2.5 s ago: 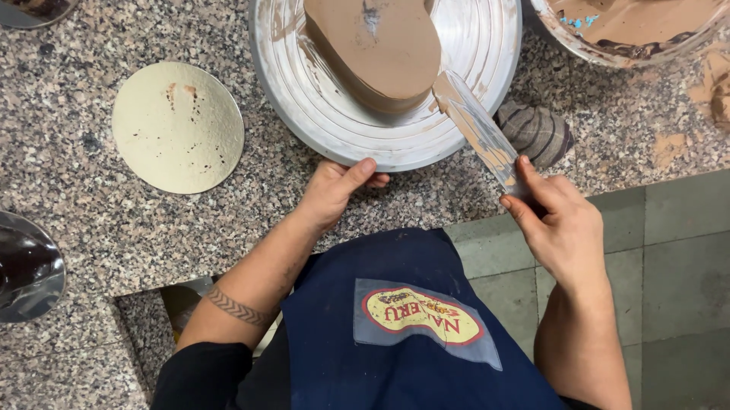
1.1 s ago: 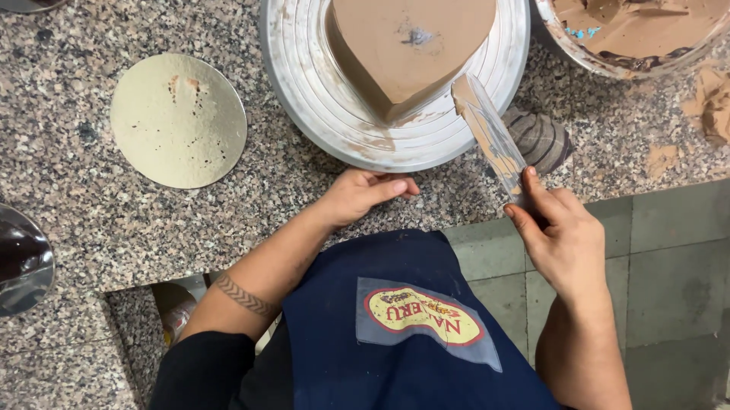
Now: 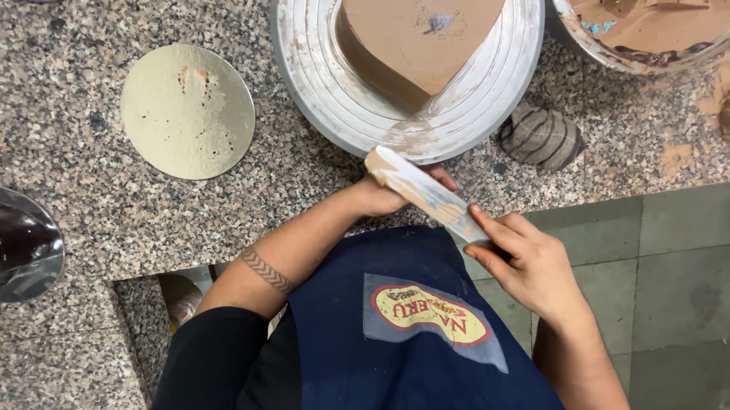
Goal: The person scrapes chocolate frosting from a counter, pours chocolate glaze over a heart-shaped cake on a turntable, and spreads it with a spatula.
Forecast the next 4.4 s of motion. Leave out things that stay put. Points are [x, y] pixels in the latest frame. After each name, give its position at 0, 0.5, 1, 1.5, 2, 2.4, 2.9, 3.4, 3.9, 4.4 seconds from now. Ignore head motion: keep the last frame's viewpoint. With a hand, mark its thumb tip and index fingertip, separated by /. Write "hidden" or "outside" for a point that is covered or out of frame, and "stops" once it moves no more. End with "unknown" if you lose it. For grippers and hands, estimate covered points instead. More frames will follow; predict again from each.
round metal cake turntable: [407, 46] [389, 33] [386, 22] stops
heart-shaped chocolate cake: [420, 40] [399, 25] [391, 11] stops
long steel palette knife: [429, 196] [629, 186] [673, 184] [717, 202] [627, 186] [688, 172] [717, 168] [722, 201] [700, 193] [680, 225]
left hand: [437, 195]/[450, 187] [375, 161]/[375, 141] [359, 131]/[363, 132] [400, 151]/[403, 131] [386, 157]/[387, 134] [409, 159]/[416, 132] [410, 154]/[410, 132] [404, 174]/[404, 153] [399, 177]/[394, 153] [389, 180]/[388, 156]
right hand: [471, 251]/[475, 206] [598, 231]/[601, 217] [632, 228]/[662, 211] [673, 240]/[695, 229] [639, 235]/[668, 210] [673, 224]/[713, 200] [685, 211]/outside [685, 247]/[718, 222] [678, 241]/[696, 218] [659, 273]/[679, 254]

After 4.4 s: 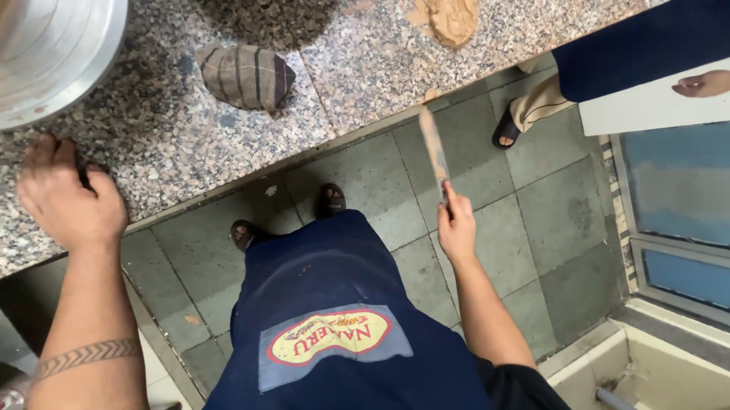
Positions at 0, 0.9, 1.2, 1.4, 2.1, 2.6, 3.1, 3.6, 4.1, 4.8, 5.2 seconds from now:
long steel palette knife: [436, 154] [419, 146] [483, 90] [461, 115] [344, 86] [147, 214] [75, 254] [136, 245] [177, 248] [231, 231] [236, 236]
grey striped cloth: [246, 77] [246, 77] [246, 77] [246, 77] [246, 77] [209, 94] [183, 21] [206, 122] [220, 115] [226, 223] [289, 49]
left hand: [91, 188]/[77, 163] [95, 178]/[77, 152] [97, 176]/[80, 150] [97, 174]/[77, 154] [266, 267]/[268, 239] [165, 336]/[178, 328] [134, 354]/[151, 343] [152, 359]/[164, 351] [164, 358]/[171, 358] [180, 317]/[194, 351] [142, 393]/outside
right hand: [439, 204]/[444, 181] [451, 175]/[447, 161] [468, 144]/[476, 126] [449, 166]/[465, 144] [299, 200]/[292, 179] [220, 114]/[203, 78] outside [176, 146]/[163, 99] [192, 133]/[190, 107] [180, 254]/[129, 258] [247, 66]/[228, 49]

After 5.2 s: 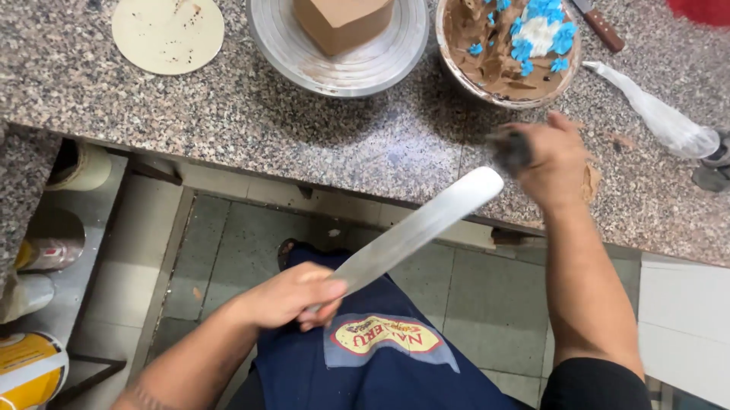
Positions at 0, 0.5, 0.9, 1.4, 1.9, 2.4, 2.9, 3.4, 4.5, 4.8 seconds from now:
round metal cake turntable: [339, 25] [339, 25] [339, 25] [339, 25] [339, 25] [339, 25] [322, 68] [222, 78] [206, 64] [210, 47]
heart-shaped chocolate cake: [343, 19] [343, 19] [343, 19] [343, 19] [343, 19] [343, 19] [326, 66] [216, 74] [199, 64] [196, 47]
long steel palette knife: [413, 233] [327, 262] [319, 281] [173, 186] [21, 81] [73, 99] stops
grey striped cloth: [510, 151] [435, 138] stops
jar of dark chocolate glaze: hidden outside outside outside outside outside outside outside [372, 21] [358, 56]
black-handled spatula: hidden hidden hidden hidden hidden outside outside outside [435, 82] [423, 136]
left hand: [339, 285]/[318, 316] [318, 286]/[301, 296] [300, 285]/[291, 286] [105, 197]/[100, 194] [23, 146]/[40, 166] [26, 172]/[6, 180] [223, 46]/[243, 50] [123, 55]/[140, 59] [104, 37]/[124, 36] [106, 16]/[132, 12]
right hand: [505, 147]/[508, 134] [444, 161]/[453, 126] [343, 272]/[331, 264] [288, 199]/[278, 199] [329, 197]/[326, 185] [402, 99]/[409, 83] [385, 61]/[386, 56] outside [393, 69]/[394, 76] [400, 126]/[421, 122]

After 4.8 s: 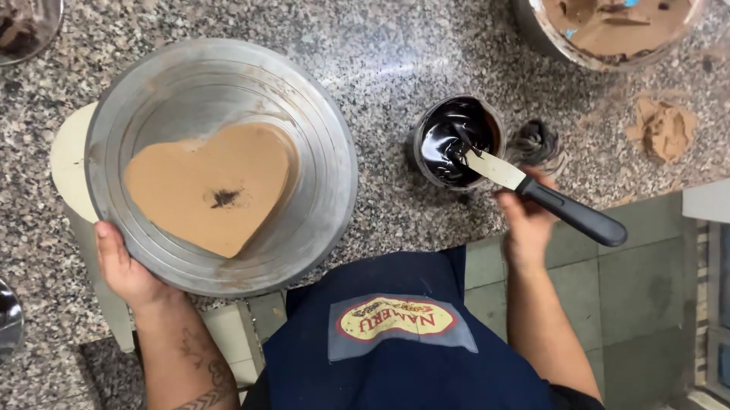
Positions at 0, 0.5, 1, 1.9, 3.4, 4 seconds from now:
heart-shaped chocolate cake: [213, 188] [214, 181] [207, 181] [202, 178] [207, 178] [209, 175]
black-handled spatula: [538, 194] [573, 188] [579, 181] [570, 177] [557, 166] [573, 168]
right hand: [509, 193]/[526, 170] [568, 174]/[560, 168] [575, 165]/[568, 159] [555, 164]/[548, 163] [536, 153]/[532, 157] [550, 151]/[546, 150]

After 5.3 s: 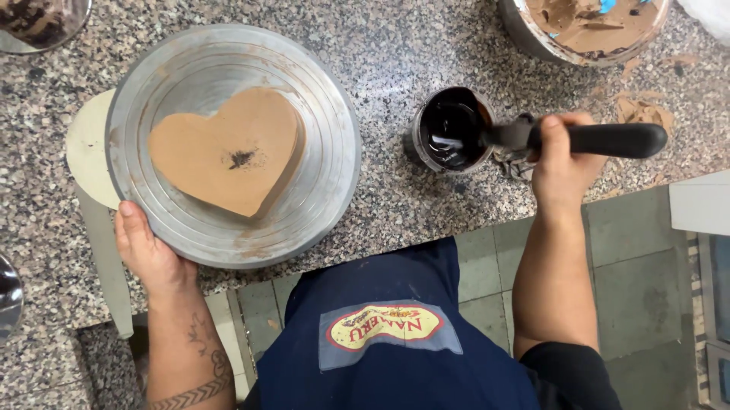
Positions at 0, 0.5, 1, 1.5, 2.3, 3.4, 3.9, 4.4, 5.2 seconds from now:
round metal cake turntable: [234, 146] [229, 140] [224, 152] [214, 126] [196, 116] [197, 111] [195, 107] [174, 104] [284, 26]
heart-shaped chocolate cake: [229, 151] [223, 138] [211, 143] [203, 127] [183, 133] [188, 123] [186, 118] [156, 114] [292, 18]
jar of dark chocolate glaze: [451, 130] [451, 130] [451, 130] [451, 130] [432, 93] [427, 90] [424, 100] [422, 100] [443, 118]
black-handled spatula: [568, 138] [573, 124] [549, 113] [514, 147] [520, 134] [525, 128] [520, 131] [510, 144] [533, 151]
left hand: [120, 206]/[135, 179] [136, 225]/[152, 203] [183, 257]/[196, 245] [99, 181]/[121, 170] [56, 146]/[88, 140] [63, 152]/[94, 148] [58, 146]/[88, 134] [36, 137]/[64, 114] [158, 25]/[171, 11]
right hand: [555, 122]/[551, 126] [558, 108]/[556, 112] [547, 96]/[540, 99] [482, 126]/[487, 119] [478, 123]/[481, 103] [473, 109]/[479, 80] [471, 117]/[476, 89] [468, 119]/[475, 90] [484, 130]/[491, 99]

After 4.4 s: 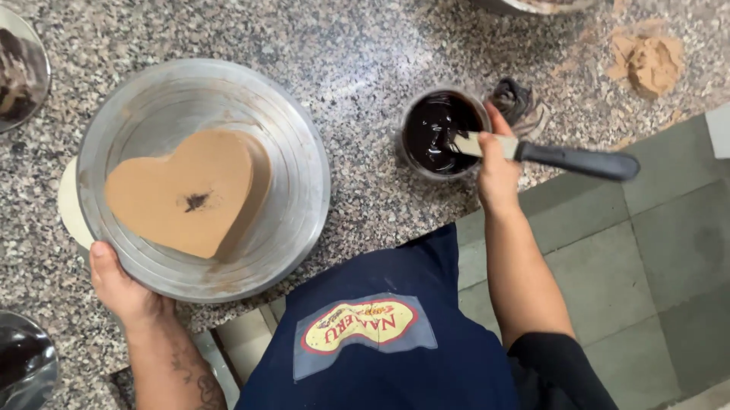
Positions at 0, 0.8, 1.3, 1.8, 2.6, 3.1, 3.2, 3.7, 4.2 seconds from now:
round metal cake turntable: [203, 180] [292, 86] [292, 94] [293, 99] [304, 125] [287, 129] [285, 131] [289, 132] [290, 134]
heart-shaped chocolate cake: [189, 194] [298, 77] [295, 88] [287, 85] [317, 117] [298, 110] [298, 112] [303, 114] [304, 114]
jar of dark chocolate glaze: [443, 134] [471, 139] [472, 143] [473, 146] [495, 135] [489, 65] [469, 53] [435, 24] [434, 21]
black-handled spatula: [538, 154] [564, 156] [568, 161] [569, 161] [582, 141] [556, 61] [549, 39] [485, 6] outside
left hand: [94, 247]/[110, 215] [177, 117]/[185, 96] [288, 214]/[299, 201] [280, 204]/[281, 188] [298, 237]/[312, 223] [285, 238]/[294, 221] [282, 238]/[292, 222] [278, 239]/[288, 222] [274, 240]/[282, 224]
right hand: [489, 136]/[491, 104] [507, 142]/[509, 108] [510, 147]/[508, 113] [512, 148]/[507, 115] [541, 132]/[539, 99] [560, 37]/outside [539, 19]/outside outside outside

